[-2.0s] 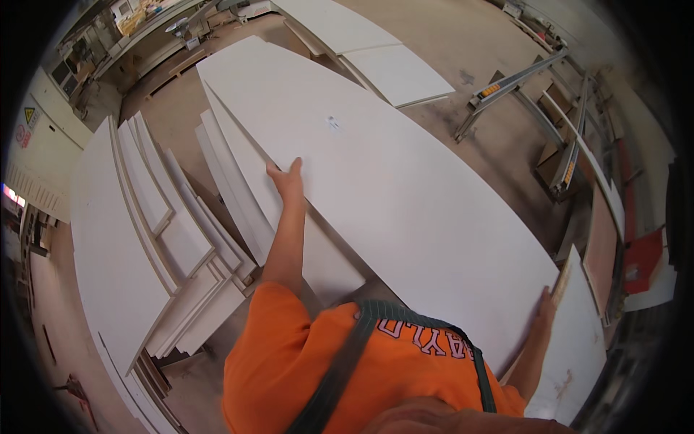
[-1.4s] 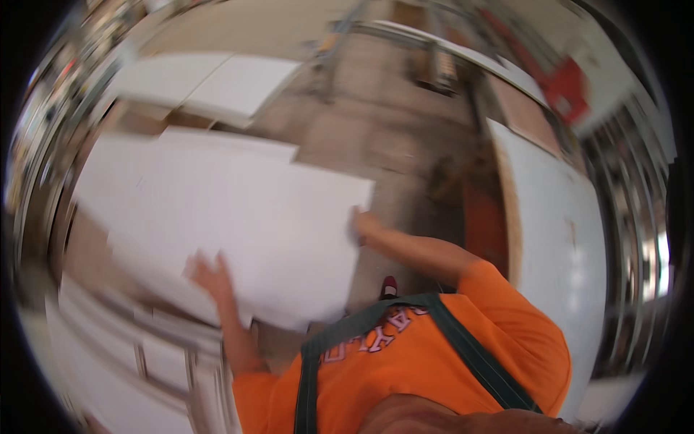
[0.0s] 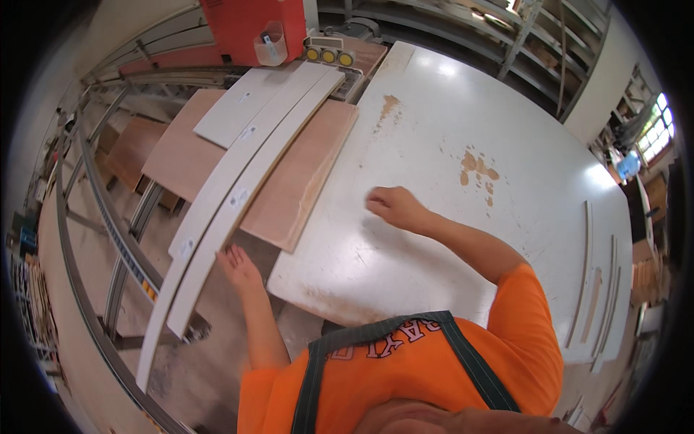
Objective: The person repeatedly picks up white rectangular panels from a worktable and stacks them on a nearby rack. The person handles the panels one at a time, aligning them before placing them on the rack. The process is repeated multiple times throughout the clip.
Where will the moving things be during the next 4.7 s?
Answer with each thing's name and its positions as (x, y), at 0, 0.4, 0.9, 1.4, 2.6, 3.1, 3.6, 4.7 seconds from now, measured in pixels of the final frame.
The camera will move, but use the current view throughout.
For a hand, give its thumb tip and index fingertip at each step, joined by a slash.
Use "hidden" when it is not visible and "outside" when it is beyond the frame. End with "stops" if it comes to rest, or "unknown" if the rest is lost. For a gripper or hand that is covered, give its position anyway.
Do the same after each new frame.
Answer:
bunch of long white strips: (233, 179) (246, 173) (263, 185) (293, 241) (466, 292) (485, 260) (475, 251) (489, 289)
white rectangular panel: (239, 106) (239, 106) (240, 118) (316, 150) (545, 302) (532, 324) (532, 318) (534, 324)
wooden stick tool with blade: (592, 304) (592, 304) (592, 304) (592, 304) (592, 304) (592, 304) (592, 304) (530, 382)
left hand: (216, 254)/(221, 247) (211, 253)/(213, 242) (244, 273)/(243, 267) (267, 299)/(261, 288) (409, 257)/(416, 229) (472, 176)/(479, 178) (496, 166)/(487, 146) (533, 291)/(541, 261)
right hand: (370, 206)/(369, 204) (236, 148)/(236, 131) (212, 120)/(219, 109) (278, 116)/(295, 116) (567, 251)/(557, 257) (564, 279)/(554, 291) (573, 284)/(578, 283) (499, 422)/(503, 416)

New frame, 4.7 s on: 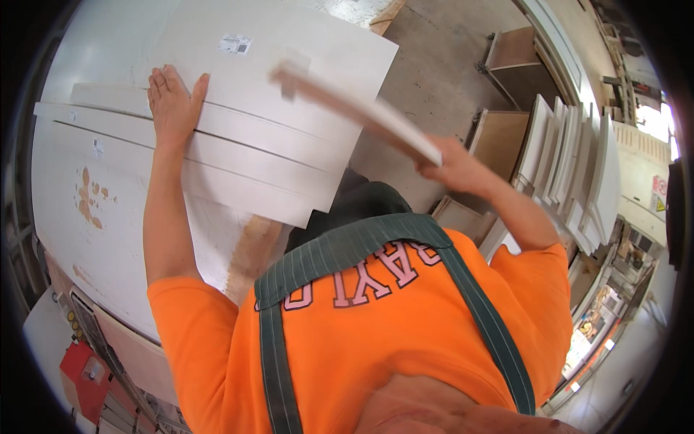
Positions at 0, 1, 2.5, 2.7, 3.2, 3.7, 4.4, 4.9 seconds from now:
bunch of long white strips: (201, 150) (204, 147) (187, 149) (185, 143) (171, 156) (177, 214) (240, 129) (241, 139)
white rectangular panel: (266, 65) (278, 56) (271, 64) stops
wooden stick tool with blade: (358, 109) (387, 141) (381, 238) (321, 126) (167, 2) stops
left hand: (205, 78)/(167, 66) (209, 69)/(164, 63) (190, 105)/(152, 105) (194, 130)/(158, 130) (172, 177)/(145, 211) (146, 186)/(127, 209) (159, 75)/(129, 110) (146, 96)/(159, 93)
right hand: (420, 169)/(414, 155) (492, 209)/(490, 189) (474, 267)/(474, 249) (430, 128)/(425, 103) (206, 189)/(196, 155) (252, 129)/(264, 95) (343, 143)/(333, 159) (366, 206)/(362, 177)

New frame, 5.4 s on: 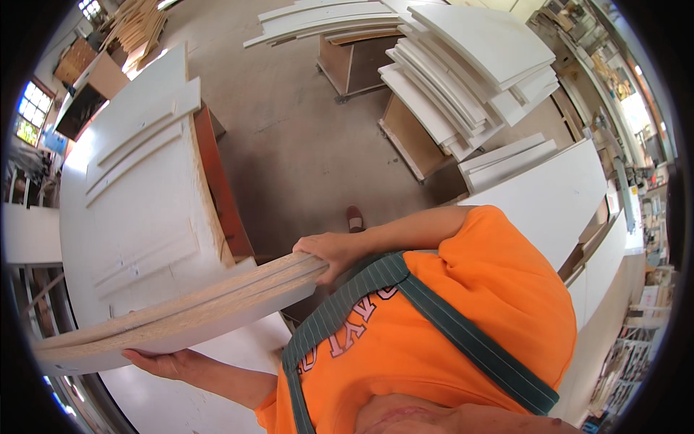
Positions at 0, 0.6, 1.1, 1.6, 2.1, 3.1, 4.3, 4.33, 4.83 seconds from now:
bunch of long white strips: (190, 320) outside outside outside (390, 17) (384, 24) (269, 32) stops
left hand: (124, 353)/(119, 328) (271, 4)/(245, 4) outside (327, 14)/outside (355, 26)/(359, 16) (364, 30)/(367, 19) (253, 47)/(244, 49) (247, 50)/(238, 51) (299, 303)/(305, 315)
right hand: (322, 283)/(300, 256) outside outside outside (400, 17)/(396, 26) (402, 24)/(393, 20) (284, 12)/(274, 8) (273, 17)/(262, 13) (216, 179)/(219, 187)

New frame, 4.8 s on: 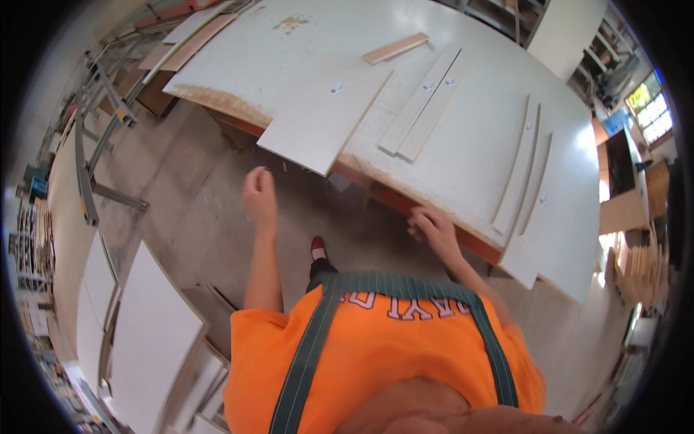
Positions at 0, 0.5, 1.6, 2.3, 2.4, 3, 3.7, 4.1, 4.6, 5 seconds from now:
white rectangular panel: (325, 114) (304, 108) (548, 165) hidden hidden hidden hidden (398, 28) stops
narrow white strip: (184, 38) (184, 38) (184, 38) (184, 38) (184, 38) (184, 38) (196, 77) (206, 117) (235, 95) (260, 56)
short white panel: hidden hidden (196, 27) (196, 27) (196, 27) (214, 36) (251, 61) (262, 101) (285, 114) (294, 89)
short white panel: hidden hidden (185, 26) (185, 26) (185, 26) (194, 32) (251, 34) (284, 62) (330, 81) (344, 70)
left hand: (271, 171)/(265, 167) (234, 140)/(250, 141) (447, 146)/(443, 149) (201, 50)/(206, 51) (201, 45)/(206, 46) (204, 47)/(211, 41) (208, 88)/(213, 94) (197, 105)/(196, 114) (231, 83)/(221, 95) (276, 44)/(268, 42)
right hand: (419, 216)/(414, 213) (307, 159)/(307, 158) (542, 246)/(544, 259) (265, 27)/(269, 18) (234, 25)/(236, 18) (194, 29)/(198, 25) (244, 43)/(252, 34) (301, 52)/(314, 49) (359, 89)/(367, 93) (389, 52)/(409, 59)

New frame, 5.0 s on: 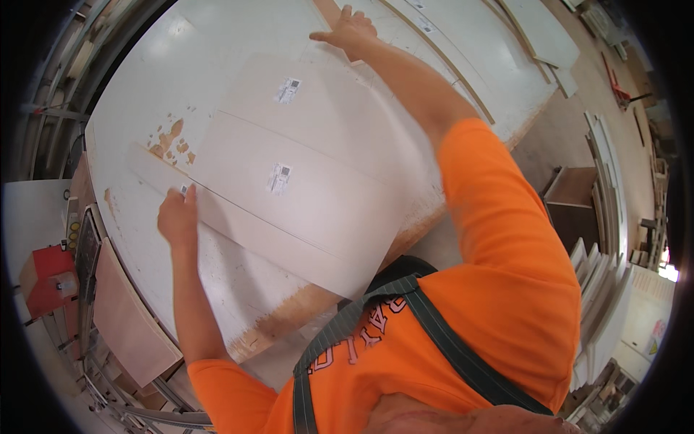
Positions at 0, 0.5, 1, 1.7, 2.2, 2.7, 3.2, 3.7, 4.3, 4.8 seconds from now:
wooden stick tool with blade: (336, 22) (437, 154) (441, 243) (448, 259) (421, 312) (501, 283) (453, 247) (513, 189) (429, 86) (429, 86)
narrow white strip: (233, 222) (302, 300) (302, 300) (302, 300) (302, 300) (302, 300) (302, 300) (302, 300) (259, 268) (213, 274)
short white panel: (293, 184) (314, 210) (335, 228) (343, 236) (348, 223) (326, 224) (301, 226) (301, 226) (300, 225) (369, 211)
short white panel: (298, 103) (330, 134) (373, 159) (392, 186) (392, 186) (392, 186) (392, 167) (398, 169) (382, 135) (382, 135)
left hand: (199, 188)/(187, 200) (310, 142)/(285, 113) (337, 155)/(316, 124) (325, 173)/(288, 144) (318, 202)/(293, 174) (289, 207)/(266, 180) (415, 153)/(398, 119) (404, 170)/(391, 136) (321, 299)/(327, 292) (278, 304)/(272, 290)
right hand: (322, 32)/(348, 18) (474, 219)/(472, 209) (479, 283)/(476, 273) (489, 325)/(488, 308) (449, 343)/(449, 331) (485, 334)/(483, 315) (451, 259)/(452, 250) (495, 208)/(498, 200) (384, 258)/(383, 261) (447, 249)/(436, 229)

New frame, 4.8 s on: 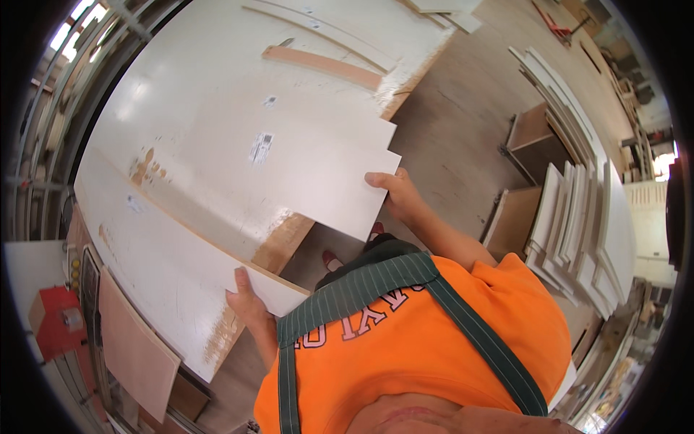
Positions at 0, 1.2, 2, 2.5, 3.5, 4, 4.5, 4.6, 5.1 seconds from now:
narrow white strip: (179, 239) (320, 11) (447, 6) hidden hidden hidden hidden hidden hidden
short white panel: (287, 161) (420, 85) (461, 13) (519, 17) (585, 92) (602, 135) (599, 155) stops
short white panel: (298, 109) (436, 63) (486, 25) (524, 38) (599, 113) (556, 95) (547, 116) (548, 118) (555, 120)
left hand: (240, 268)/(238, 263) outside/(328, 10) (463, 20)/(446, 15) (528, 30)/(522, 23) (582, 76)/(580, 82) (565, 75)/(559, 77) (556, 95)/(550, 98) (557, 96)/(552, 100) (559, 103)/(562, 101)
right hand: (368, 176)/(359, 167) (460, 93)/(444, 91) (529, 65)/(512, 51) (559, 68)/(551, 70) (589, 98)/(585, 105) (607, 159)/(601, 162) (601, 171)/(596, 179) (601, 172)/(595, 179) (592, 147)/(596, 151)

